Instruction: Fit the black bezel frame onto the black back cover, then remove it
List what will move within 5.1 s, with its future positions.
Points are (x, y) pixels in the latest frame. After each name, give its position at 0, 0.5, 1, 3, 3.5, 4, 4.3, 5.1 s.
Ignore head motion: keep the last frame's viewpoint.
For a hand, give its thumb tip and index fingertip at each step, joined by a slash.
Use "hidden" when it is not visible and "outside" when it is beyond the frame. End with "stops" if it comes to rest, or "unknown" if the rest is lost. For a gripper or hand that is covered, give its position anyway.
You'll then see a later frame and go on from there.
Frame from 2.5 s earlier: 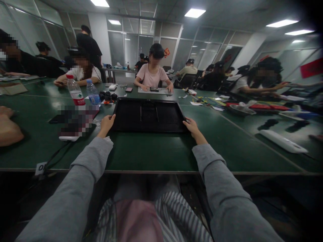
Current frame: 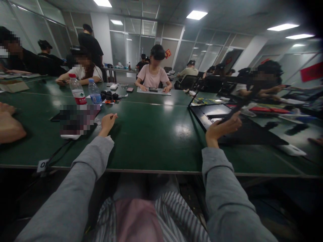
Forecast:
black bezel frame: hidden hidden (148, 108) (154, 110) (152, 90) (154, 91) (156, 99) (154, 113)
black back cover: (230, 124) (230, 124) (230, 124) (231, 124) (226, 121) (175, 114) (155, 115) (155, 115)
left hand: (115, 115)/(116, 117) (116, 110)/(108, 104) (113, 113)/(113, 114) (130, 122)/(126, 121) (128, 113)/(123, 115) (128, 114)/(123, 114) (128, 117)/(125, 116) (132, 126)/(130, 123)

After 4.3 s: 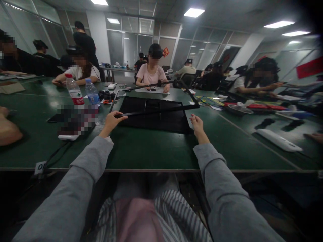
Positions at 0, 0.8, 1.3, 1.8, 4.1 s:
black bezel frame: (154, 98) (152, 112) (152, 113) (147, 114) (189, 112)
black back cover: (153, 115) (153, 115) (152, 114) (147, 115) (189, 113)
left hand: (126, 117)/(123, 115) (130, 125)/(128, 123) (123, 115)/(117, 112) (114, 117)/(112, 118) (111, 115)/(113, 117)
right hand: (192, 114)/(191, 114) (185, 120)/(186, 113) (184, 122)/(184, 116) (181, 121)/(182, 115) (208, 125)/(218, 123)

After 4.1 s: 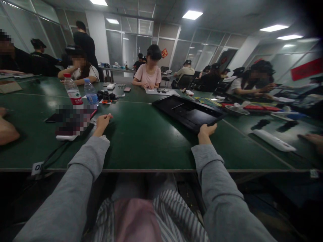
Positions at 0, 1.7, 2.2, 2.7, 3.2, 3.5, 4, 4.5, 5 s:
black bezel frame: (188, 113) (214, 99) (163, 99) (145, 110) (146, 118) stops
black back cover: (188, 114) (220, 120) stops
left hand: (110, 115)/(112, 117) (110, 115)/(111, 116) (116, 114)/(110, 110) (110, 116)/(109, 116) (114, 121)/(112, 121) stops
right hand: (206, 125)/(215, 124) (211, 121)/(228, 109) (195, 115)/(205, 105) (178, 122)/(182, 118) (179, 125)/(180, 123) (178, 125)/(180, 123) (179, 124)/(180, 122) stops

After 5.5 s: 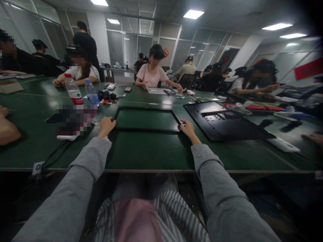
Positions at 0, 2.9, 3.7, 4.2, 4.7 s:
black bezel frame: (147, 119) (157, 91) (149, 110) (149, 111) (150, 114)
black back cover: (223, 120) (156, 114) (149, 113) stops
left hand: (115, 120)/(114, 119) (126, 115)/(122, 114) (126, 123)/(123, 120) (127, 120)/(124, 120) (117, 116)/(114, 115)
right hand: (182, 126)/(180, 121) (183, 124)/(184, 116) (183, 118)/(183, 114) (182, 122)/(184, 116) (181, 120)/(183, 114)

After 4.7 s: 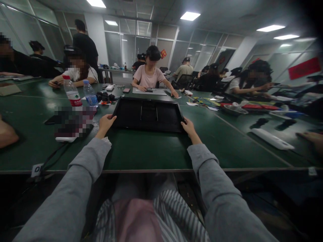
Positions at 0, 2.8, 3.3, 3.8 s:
black bezel frame: (148, 114) hidden hidden (219, 103)
black back cover: (148, 115) hidden hidden (221, 119)

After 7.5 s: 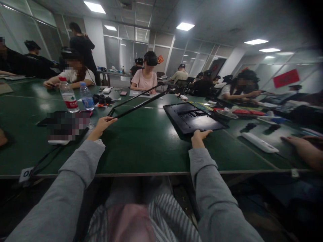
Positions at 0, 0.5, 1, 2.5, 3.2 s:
black bezel frame: (141, 101) (146, 101) (147, 114) (146, 120) (189, 117)
black back cover: (192, 118) (150, 118) (147, 118) (146, 121) (189, 118)
right hand: (196, 126)/(209, 125) (178, 123)/(179, 118) (178, 122)/(178, 118) (177, 125)/(178, 119) (203, 131)/(214, 131)

